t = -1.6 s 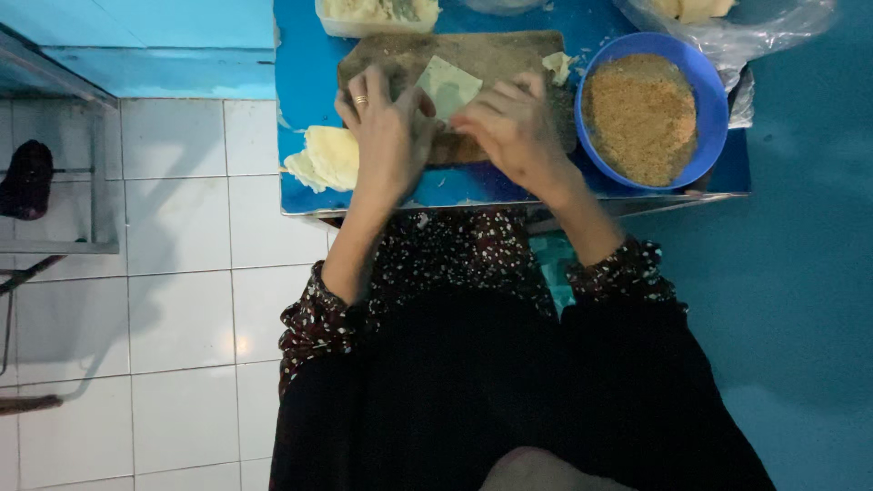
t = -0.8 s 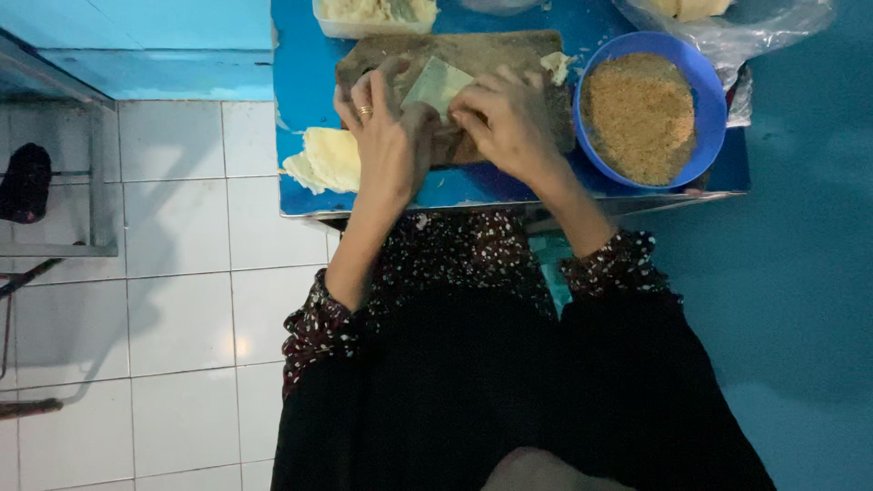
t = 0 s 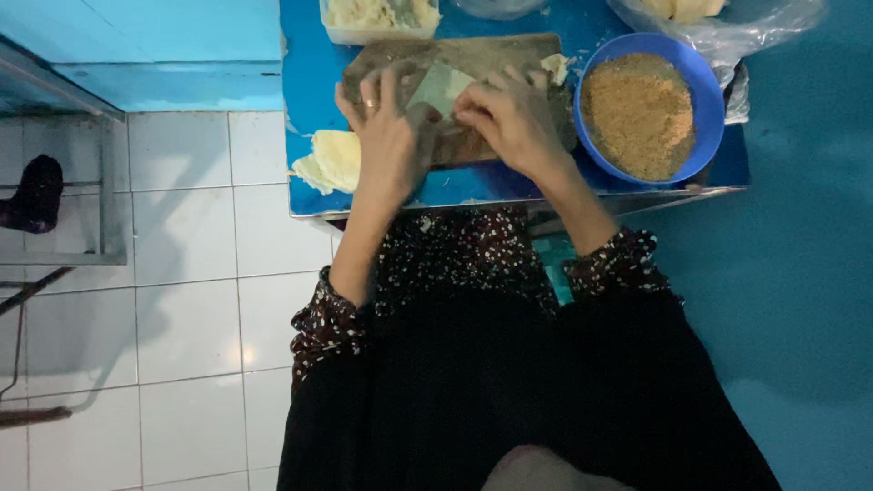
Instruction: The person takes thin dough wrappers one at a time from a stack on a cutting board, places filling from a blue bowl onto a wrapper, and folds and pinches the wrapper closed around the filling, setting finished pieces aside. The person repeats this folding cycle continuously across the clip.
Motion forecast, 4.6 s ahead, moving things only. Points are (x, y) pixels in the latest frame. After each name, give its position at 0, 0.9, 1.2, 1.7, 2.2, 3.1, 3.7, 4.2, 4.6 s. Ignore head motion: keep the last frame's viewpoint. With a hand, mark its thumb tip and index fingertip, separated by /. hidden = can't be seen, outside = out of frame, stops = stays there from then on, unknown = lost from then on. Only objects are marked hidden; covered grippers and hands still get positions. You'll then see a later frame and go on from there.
thin pale dough wrapper: (439, 93) (435, 80) (440, 73) (463, 72) hidden hidden hidden hidden hidden
left hand: (430, 125)/(428, 118) (420, 120)/(424, 94) (415, 124)/(417, 84) (442, 147)/(433, 135) (458, 152)/(449, 144) (410, 144)/(398, 142) (418, 141)/(411, 140) (432, 129)/(426, 118) (430, 131)/(421, 124)
right hand: (460, 115)/(462, 109) (451, 101)/(455, 90) (441, 70)/(458, 45) (447, 79)/(450, 65) outside (579, 111)/(590, 101) (473, 115)/(471, 105) (461, 127)/(466, 115) (461, 125)/(460, 113)

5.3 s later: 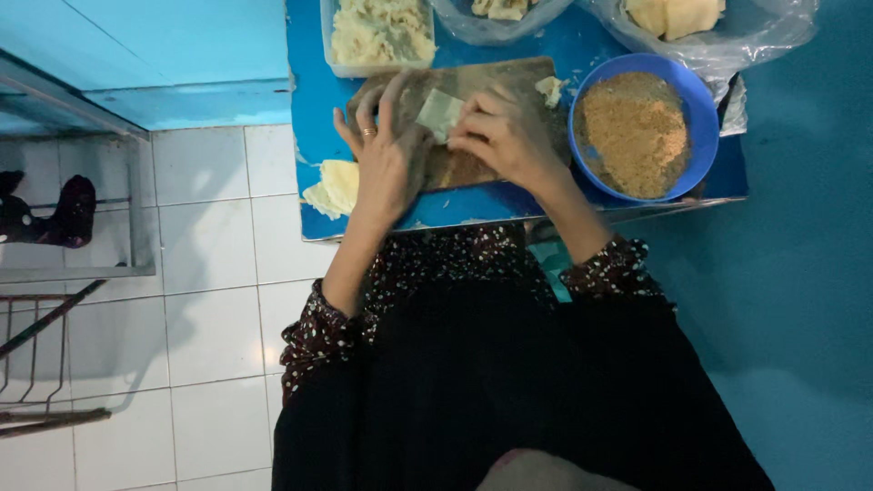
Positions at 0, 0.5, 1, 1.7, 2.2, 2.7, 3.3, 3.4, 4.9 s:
left hand: (432, 144)/(422, 142) (430, 141)/(420, 126) (421, 138)/(425, 105) (423, 122)/(428, 105) (433, 130)/(436, 121) (431, 141)/(437, 121) (431, 135)/(437, 123) (431, 134)/(437, 122) (421, 146)/(425, 115)
right hand: (453, 148)/(460, 134) (451, 134)/(455, 126) (451, 135)/(453, 123) (449, 116)/(453, 107) (460, 131)/(451, 131) (448, 132)/(452, 124) (450, 142)/(443, 142) (456, 146)/(449, 148) (452, 111)/(457, 108)

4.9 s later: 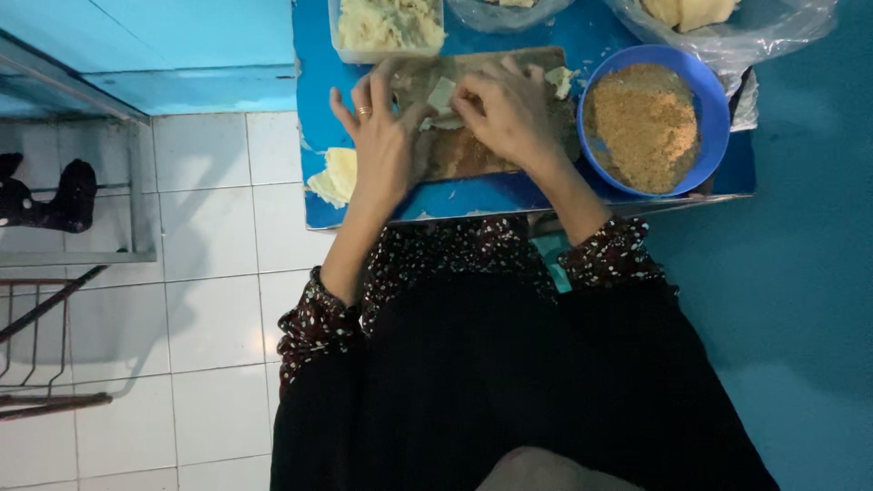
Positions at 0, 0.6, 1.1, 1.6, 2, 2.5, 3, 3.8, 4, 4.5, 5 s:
thin pale dough wrapper: (441, 105) (438, 107) (442, 100) (441, 96) (445, 93) (444, 82) (450, 91) (452, 113) (436, 119) (448, 129) (463, 152)
left hand: (426, 136)/(431, 104) (418, 135)/(412, 121) (427, 116)/(422, 98) (432, 118)/(432, 105) (430, 102)/(432, 83) (426, 99)/(429, 69) (412, 133)/(428, 97) (448, 129)/(448, 114) (434, 130)/(439, 114) (433, 135)/(436, 121) (451, 164)/(451, 147)
right hand: (458, 101)/(464, 97) (453, 105)/(459, 101) (459, 111)/(457, 103) (451, 102)/(455, 96) (454, 102)/(454, 97) (452, 92)/(454, 85) (442, 75)/(457, 58) (462, 130)/(458, 98) (459, 143)/(462, 94) (466, 121)/(462, 90) (473, 137)/(471, 108)

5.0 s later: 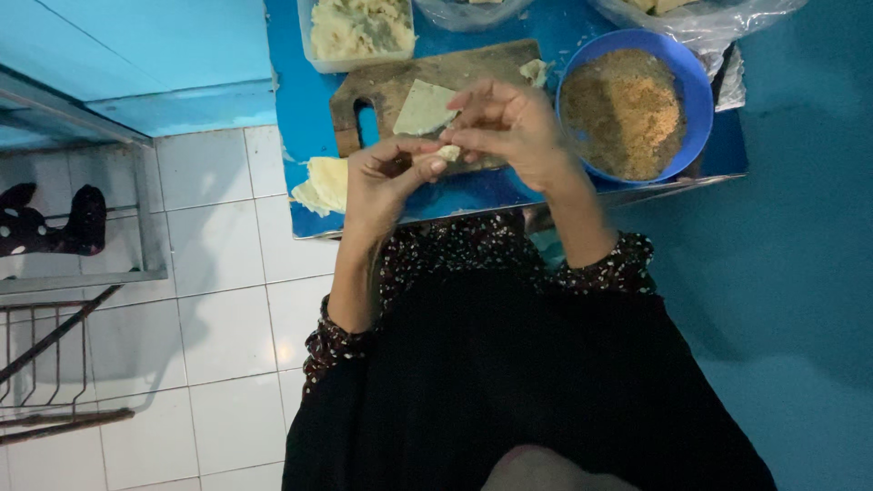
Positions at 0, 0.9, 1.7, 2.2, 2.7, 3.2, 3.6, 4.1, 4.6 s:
torn pale dough wrapper: (426, 108) (426, 108) (426, 108) (433, 104) (464, 88) (442, 140) (437, 129) (440, 142) (440, 142)
left hand: (438, 165)/(437, 147) (441, 163)/(436, 140) (404, 130)/(381, 123) (414, 119)/(404, 117) (451, 63)/(450, 47) (417, 144)/(410, 129) (419, 148)/(415, 138) (406, 159)/(411, 138) (403, 159)/(405, 139)

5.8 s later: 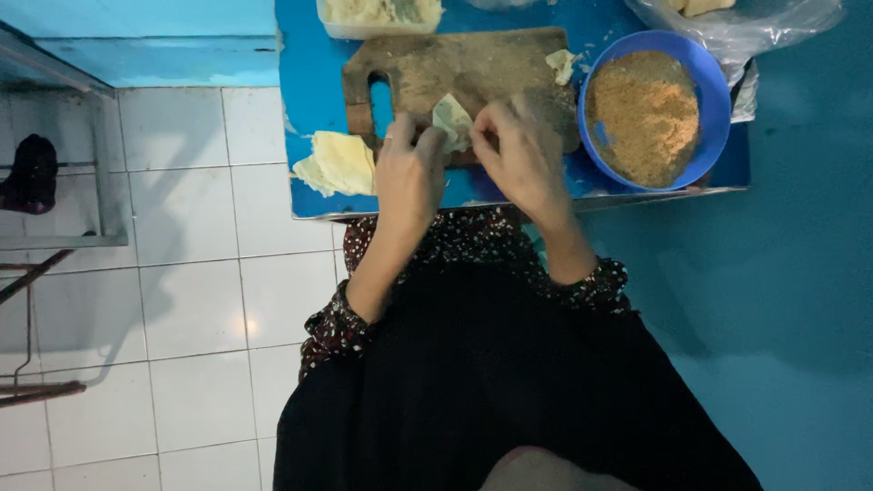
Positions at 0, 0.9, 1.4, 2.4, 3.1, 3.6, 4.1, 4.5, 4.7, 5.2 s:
torn pale dough wrapper: (452, 123) (445, 121) (440, 110) (442, 110) (436, 95) (446, 86) hidden hidden hidden hidden
stack of pale yellow dough wrappers: (342, 161) (342, 161) (342, 161) (342, 161) (342, 161) (346, 157) (350, 159) (411, 123) (557, 83) (504, 88)
left hand: (439, 146)/(441, 137) (420, 156)/(428, 134) (428, 126)/(422, 98) (432, 132)/(428, 113) (389, 85)/(368, 52) (327, 152)/(303, 126) (354, 143)/(335, 120) (331, 125)/(300, 91) (316, 134)/(295, 115) (395, 134)/(392, 120)
right hand: (475, 134)/(484, 127) (460, 150)/(456, 129) (451, 121)/(458, 117) (450, 126)/(457, 116) (444, 77)/(450, 52) (436, 84)/(453, 62) unknown

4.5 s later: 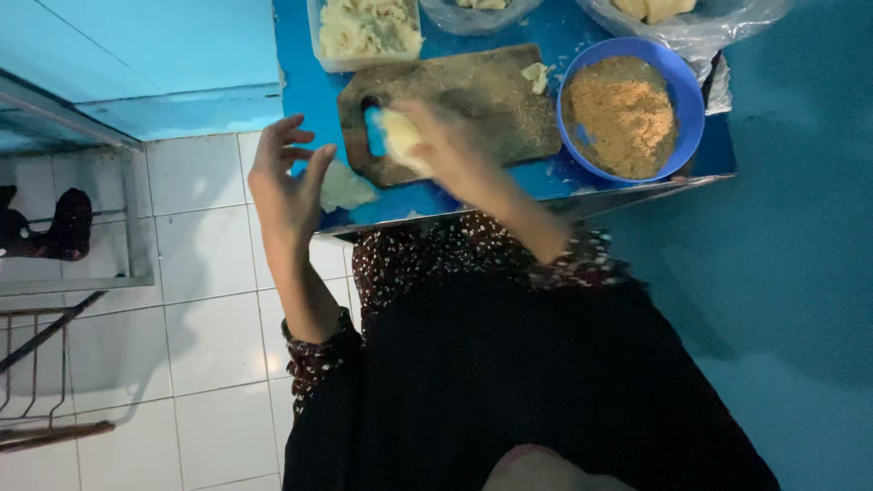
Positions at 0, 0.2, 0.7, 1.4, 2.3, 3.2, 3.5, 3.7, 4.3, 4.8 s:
stack of pale yellow dough wrappers: (402, 140) (534, 93) (486, 102) (446, 133) (349, 167) (387, 176) (362, 180) (364, 182) (384, 176) (420, 166)
thin pale dough wrapper: hidden hidden hidden hidden (485, 75) (433, 118) stops
thin pale dough wrapper: hidden hidden hidden hidden hidden (458, 137) (443, 132) (441, 130) (440, 129) (448, 124)
left hand: (333, 152)/(304, 124) (320, 162)/(300, 146) (393, 156)/(390, 144) (426, 153)/(434, 142) (338, 172)/(336, 170) (371, 174)/(371, 172) (347, 178)/(348, 176) (351, 178)/(352, 178) (372, 174)/(381, 176) (419, 173)/(419, 168)
right hand: (419, 144)/(407, 100) (518, 98)/(518, 57) (491, 99)/(488, 72) (462, 132)/(457, 128) (485, 100)/(483, 92) (471, 125)/(473, 114) (450, 132)/(446, 125) (452, 147)/(449, 141) (454, 153)/(444, 133) (443, 168)/(435, 155)

